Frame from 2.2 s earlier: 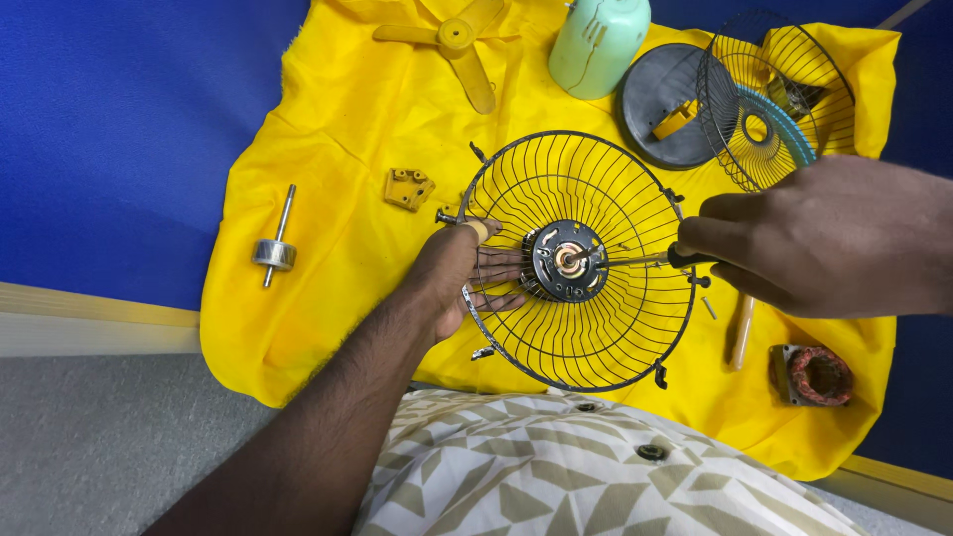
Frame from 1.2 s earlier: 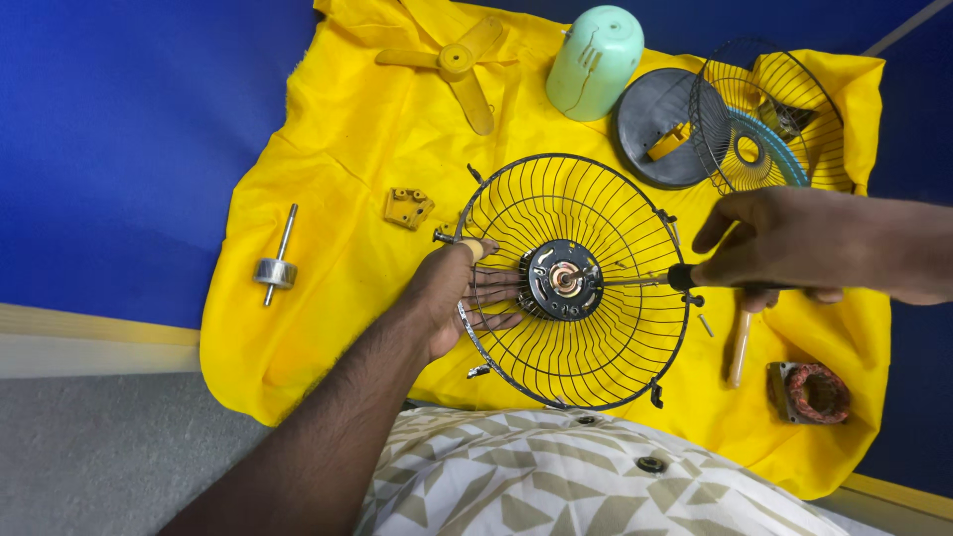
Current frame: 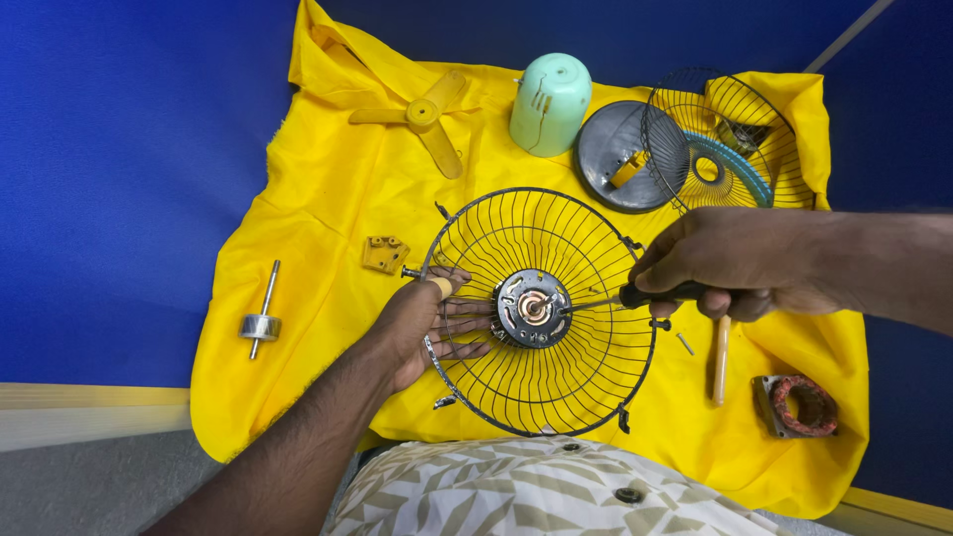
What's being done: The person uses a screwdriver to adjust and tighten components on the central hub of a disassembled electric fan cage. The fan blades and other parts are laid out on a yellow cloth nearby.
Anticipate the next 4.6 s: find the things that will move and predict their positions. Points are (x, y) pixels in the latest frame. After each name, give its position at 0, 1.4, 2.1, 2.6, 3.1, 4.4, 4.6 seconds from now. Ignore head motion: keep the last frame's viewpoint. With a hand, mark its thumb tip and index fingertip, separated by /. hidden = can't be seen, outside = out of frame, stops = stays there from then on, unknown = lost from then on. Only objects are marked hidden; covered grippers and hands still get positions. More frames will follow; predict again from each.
black wire fan cage with motor hub: (533, 308) (533, 314) (534, 314) (540, 300) (547, 302) (515, 263) (525, 270)
black-handled screwdriver: (633, 296) (633, 307) (633, 301) (636, 289) (649, 279) (653, 274) (640, 273)
left hand: (450, 279)/(465, 281) (460, 274)/(464, 279) (455, 277)/(467, 276) (453, 270)/(469, 270) (451, 278)/(467, 271) (424, 283)/(428, 284) (380, 293)/(379, 300)
right hand: (647, 281)/(652, 294) (655, 316)/(647, 305) (646, 308)/(636, 296) (687, 306)/(645, 279) (668, 291)/(666, 269) (631, 299)/(637, 293) (621, 296)/(627, 286)

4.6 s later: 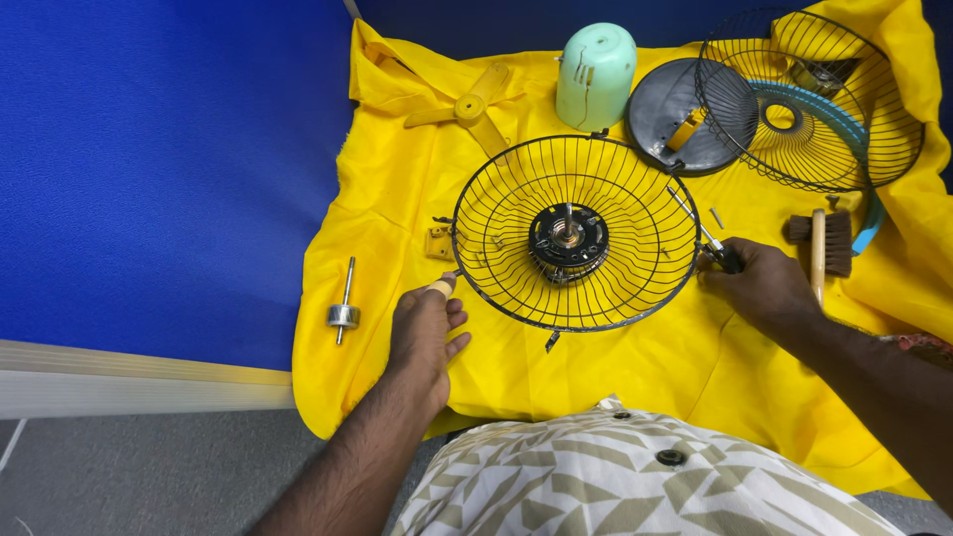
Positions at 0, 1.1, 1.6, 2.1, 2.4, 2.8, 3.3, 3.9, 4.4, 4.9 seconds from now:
black-handled screwdriver: (724, 255) (833, 305) (659, 220) (648, 232) (622, 257) (651, 247) (659, 243) (675, 241) (685, 170) (721, 193)
small metal screw: hidden (780, 307) (612, 244) (598, 263) (564, 236) (525, 204) (528, 195) (554, 206) (538, 202) (585, 239)
left hand: (450, 280)/(450, 287) (551, 277)/(544, 273) (610, 259)/(615, 246) (576, 262)/(583, 261) (512, 231)/(515, 230) (508, 208)/(516, 209) (513, 192)/(521, 199) (536, 200)/(543, 206) (521, 205)/(524, 203) (576, 252)/(569, 240)
right hand: (702, 280)/(709, 269) (789, 320)/(791, 322) (621, 253)/(623, 250) (617, 273)/(619, 269) (649, 309)/(632, 255) (703, 301)/(686, 254) (722, 302)/(700, 249) (741, 257)/(748, 246) (833, 135)/(828, 92) (863, 150)/(880, 86)

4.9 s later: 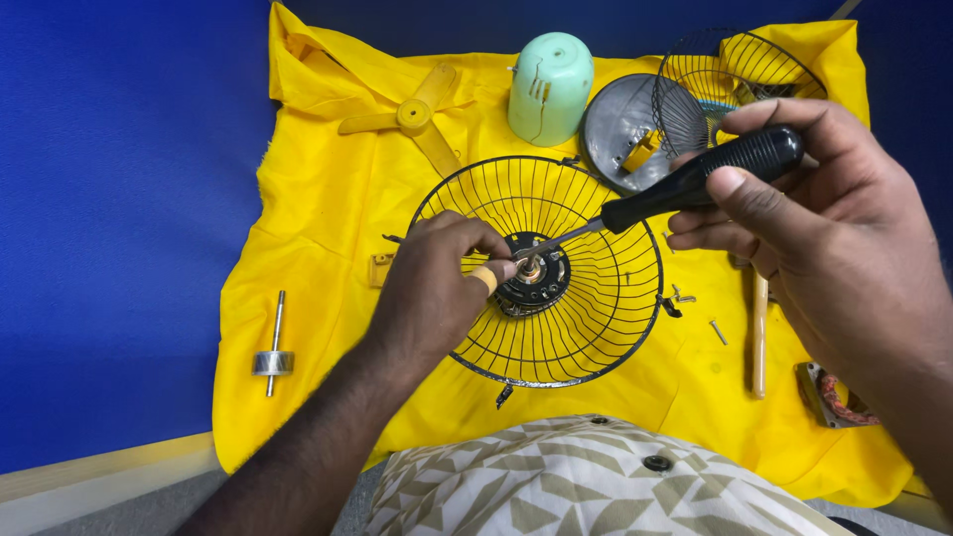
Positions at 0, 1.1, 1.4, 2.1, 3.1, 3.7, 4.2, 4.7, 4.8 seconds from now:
black-handled screwdriver: (624, 213) (623, 282) (609, 252) (536, 241) (596, 218) (601, 234) (609, 241) (623, 253) (622, 254)
small metal screw: (514, 258) (526, 277) (528, 282) hidden (506, 276) (514, 287) (514, 298) (507, 290) (508, 290)
left hand: (507, 271)/(500, 260) (553, 330)/(549, 295) (520, 299)/(522, 286) (497, 297)/(486, 285) (501, 295)/(497, 281) (503, 298)/(512, 270) (495, 311)/(519, 279) (494, 299)/(502, 286) (496, 296)/(504, 285)
right hand: (727, 176)/(735, 125) (656, 294)/(669, 231) (659, 254)/(675, 181) (571, 218)/(569, 158) (679, 173)/(696, 116) (673, 189)/(687, 136) (682, 191)/(695, 167) (710, 218)/(699, 204) (711, 222)/(703, 206)

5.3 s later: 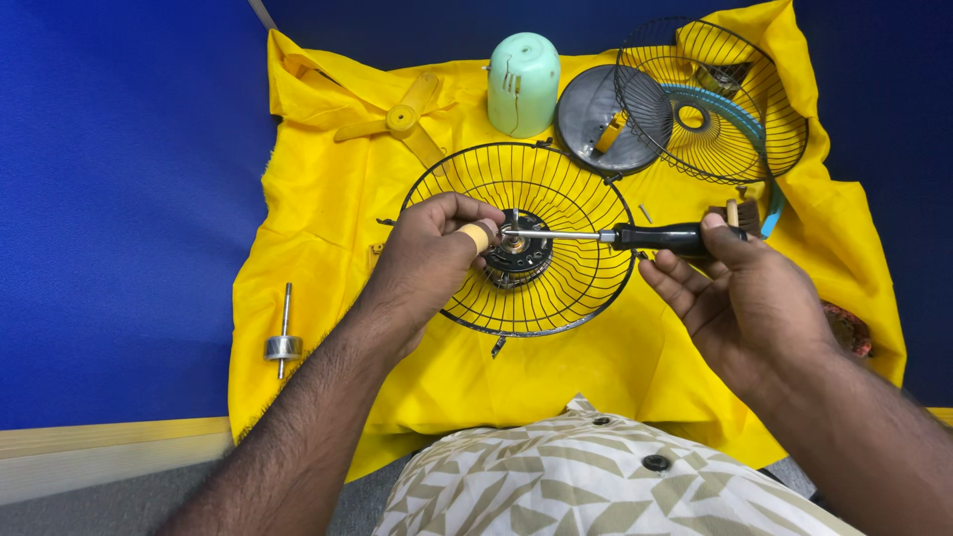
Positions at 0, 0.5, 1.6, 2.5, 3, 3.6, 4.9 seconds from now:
black-handled screwdriver: (625, 237) (682, 225) (687, 202) (642, 161) (642, 165) (609, 167) (600, 175)
small metal screw: (505, 231) (557, 180) (557, 177) (540, 216) (540, 224) (531, 226) (526, 224)
left hand: (491, 227)/(500, 225) (518, 225)/(501, 222) (512, 258)/(527, 238) (551, 259)/(520, 232) (542, 245)/(513, 232) (541, 243)/(507, 221) (543, 241)/(518, 223)
right hand: (716, 218)/(704, 230) (770, 234)/(743, 233) (786, 201)/(763, 211) (719, 112)/(741, 87) (713, 117)/(737, 84) (662, 117)/(686, 76) (645, 141)/(671, 92)

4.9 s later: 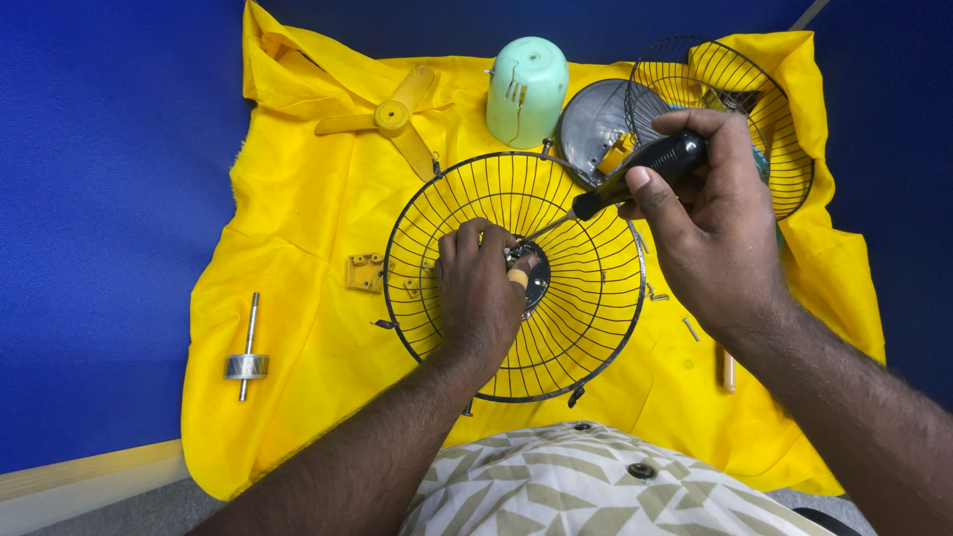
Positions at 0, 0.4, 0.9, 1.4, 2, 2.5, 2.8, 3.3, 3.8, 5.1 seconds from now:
black-handled screwdriver: (591, 204) (593, 203) (591, 210) (583, 194) (542, 173) (544, 171) (545, 172) (553, 169) (534, 156) (530, 168)
left hand: (532, 260)/(509, 242) (532, 259)/(510, 242) (532, 260)/(512, 245) (529, 264)/(509, 241) (527, 304)/(501, 242) (529, 301)/(496, 249) stops
right hand: (635, 175)/(661, 132) (639, 181)/(666, 136) (636, 185)/(663, 140) (621, 163)/(646, 105) (554, 130)/(562, 72) (566, 119)/(579, 65) (566, 114)/(588, 64) (583, 103)/(613, 76) (553, 86)/(577, 61) (556, 107)/(575, 75)

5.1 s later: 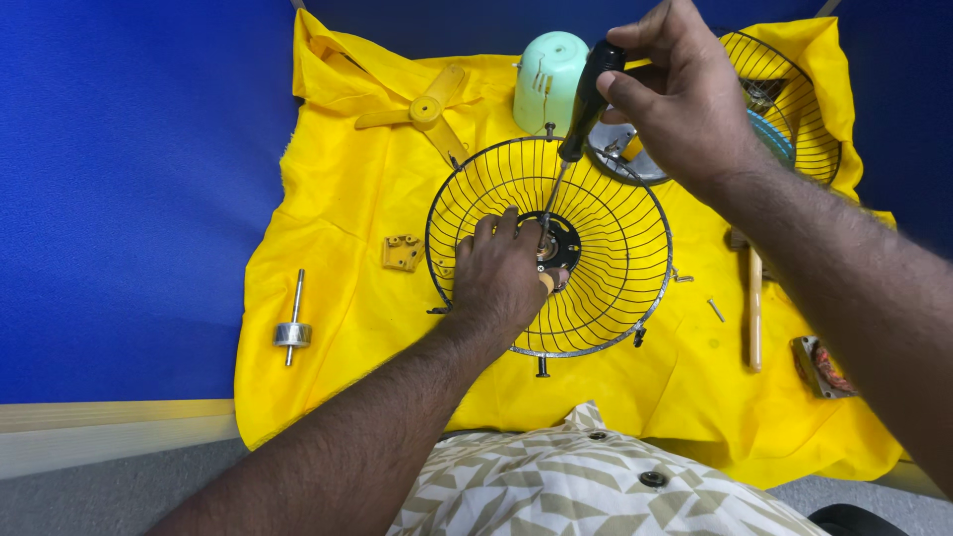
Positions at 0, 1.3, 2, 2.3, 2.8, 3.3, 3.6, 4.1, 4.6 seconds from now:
black wire fan cage with motor hub: (545, 246) (548, 254) (550, 267) (545, 268) (541, 273) (541, 278) (543, 280) (537, 277) (543, 271)
black-handled screwdriver: (573, 146) (575, 150) (578, 160) (586, 167) (598, 176) (603, 183) (592, 183) (576, 176) (554, 167)
small metal screw: (545, 220) (547, 225) (551, 237) (541, 237) (542, 241) (544, 243) (544, 247) (536, 244) (541, 238)
left hand: (562, 280)/(533, 231) (569, 290)/(517, 224) (561, 272)/(533, 240) (566, 294)/(516, 231) (524, 209)/(419, 172) (445, 212)/(480, 244) (443, 210)/(476, 249) (439, 211)/(474, 248) (450, 196)/(483, 241)
right hand: (604, 80)/(627, 44) (591, 83)/(630, 49) (585, 104)/(636, 54) (624, 124)/(666, 69) (653, 136)/(699, 81) (656, 145)/(708, 94) (634, 139)/(680, 85) (605, 136)/(650, 79) (575, 110)/(593, 65)

